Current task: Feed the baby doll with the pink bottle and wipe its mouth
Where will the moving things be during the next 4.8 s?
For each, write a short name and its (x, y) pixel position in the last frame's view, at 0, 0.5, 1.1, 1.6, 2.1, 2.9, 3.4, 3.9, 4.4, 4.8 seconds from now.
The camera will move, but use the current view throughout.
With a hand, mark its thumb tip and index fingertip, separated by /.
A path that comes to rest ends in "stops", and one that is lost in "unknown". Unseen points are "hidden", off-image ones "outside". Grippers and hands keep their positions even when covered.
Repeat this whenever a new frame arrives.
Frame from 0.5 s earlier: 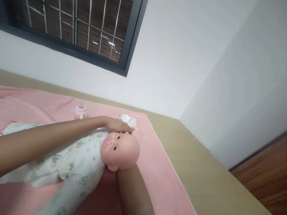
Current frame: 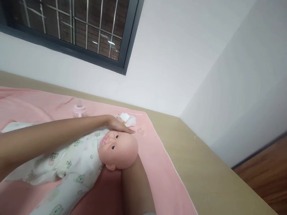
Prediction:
baby doll in white pajamas: (61, 156) (65, 157) (56, 131) stops
white tissue: (125, 117) (125, 117) (125, 117) (125, 117) (121, 118) (105, 139) (105, 141) (106, 137) (108, 138) (109, 136)
left hand: (137, 135)/(134, 146) (137, 139)/(135, 141) (125, 132)/(128, 134) (114, 122)/(116, 123) (123, 120)/(122, 114) (111, 142)/(110, 142) (107, 142)/(108, 144) (109, 138)/(111, 141) (106, 138)/(113, 142) (109, 136)/(114, 139)

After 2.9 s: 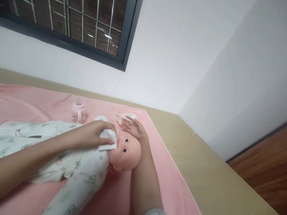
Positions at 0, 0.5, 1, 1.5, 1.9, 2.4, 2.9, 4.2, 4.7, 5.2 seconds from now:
left hand: (114, 142)/(113, 142) (110, 142)/(111, 144) (112, 138)/(114, 140) (109, 137)/(116, 142) (112, 136)/(118, 139) (116, 140)/(120, 144) (114, 139)/(120, 143) (113, 142)/(114, 144) (114, 138)/(116, 141) (117, 138)/(119, 140)
right hand: (133, 120)/(127, 117) (129, 122)/(123, 122) (127, 123)/(123, 123) stops

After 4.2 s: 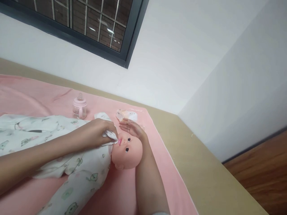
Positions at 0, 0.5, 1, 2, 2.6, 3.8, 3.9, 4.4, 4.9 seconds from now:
white tissue: (111, 137) (114, 134) (115, 135) (116, 136) (107, 118) (124, 112) stops
left hand: (116, 140)/(117, 142) (117, 136)/(118, 139) (120, 136)/(122, 139) (120, 136)/(121, 139) (114, 117)/(113, 119) (83, 80)/(85, 85) (82, 80)/(85, 85) (79, 94)/(76, 87) (80, 110)/(80, 98)
right hand: (127, 122)/(124, 121) (127, 122)/(124, 120) (127, 121)/(124, 120) (127, 122)/(124, 120) (125, 124)/(115, 121) (130, 118)/(127, 114) (129, 118)/(127, 115) (147, 115)/(145, 111) (140, 123)/(141, 120)

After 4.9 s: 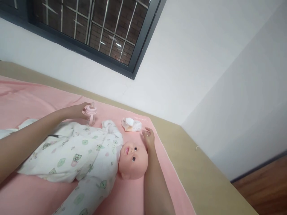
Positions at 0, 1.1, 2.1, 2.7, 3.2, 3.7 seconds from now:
pink baby bottle: (91, 113) (90, 114) (89, 113) (97, 107) (111, 118) (115, 123)
clear bottle cap: (148, 133) (147, 134) (147, 134) (155, 127) (143, 111) (125, 114)
left hand: (91, 117)/(91, 106) (91, 119)/(89, 110) (93, 116)/(87, 109) (101, 109)/(98, 102) (112, 124)/(117, 112) (118, 130)/(122, 110)
right hand: (144, 132)/(145, 129) (141, 137)/(146, 130) (142, 137)/(146, 130) (152, 125)/(155, 123) (134, 116)/(147, 96) (111, 126)/(125, 100)

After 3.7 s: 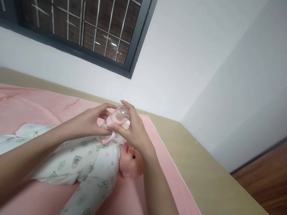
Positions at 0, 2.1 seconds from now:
pink baby bottle: (112, 124) (146, 129)
clear bottle cap: (122, 114) (150, 124)
right hand: (109, 127)/(122, 100) (151, 119)/(163, 116)

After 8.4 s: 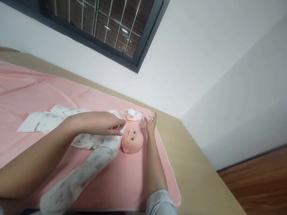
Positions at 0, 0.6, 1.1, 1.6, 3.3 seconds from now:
pink baby bottle: (147, 121) (147, 120) (136, 109) (128, 106) (97, 105)
clear bottle cap: (151, 118) (152, 116) (144, 102) (137, 101) hidden
left hand: (120, 132)/(112, 133) (120, 123)/(119, 123) (129, 111)/(129, 104) (128, 113)/(132, 98) (96, 109)/(96, 99)
right hand: (146, 117)/(156, 113) (148, 118)/(155, 113) (138, 106)/(149, 97) (130, 106)/(145, 95) unknown

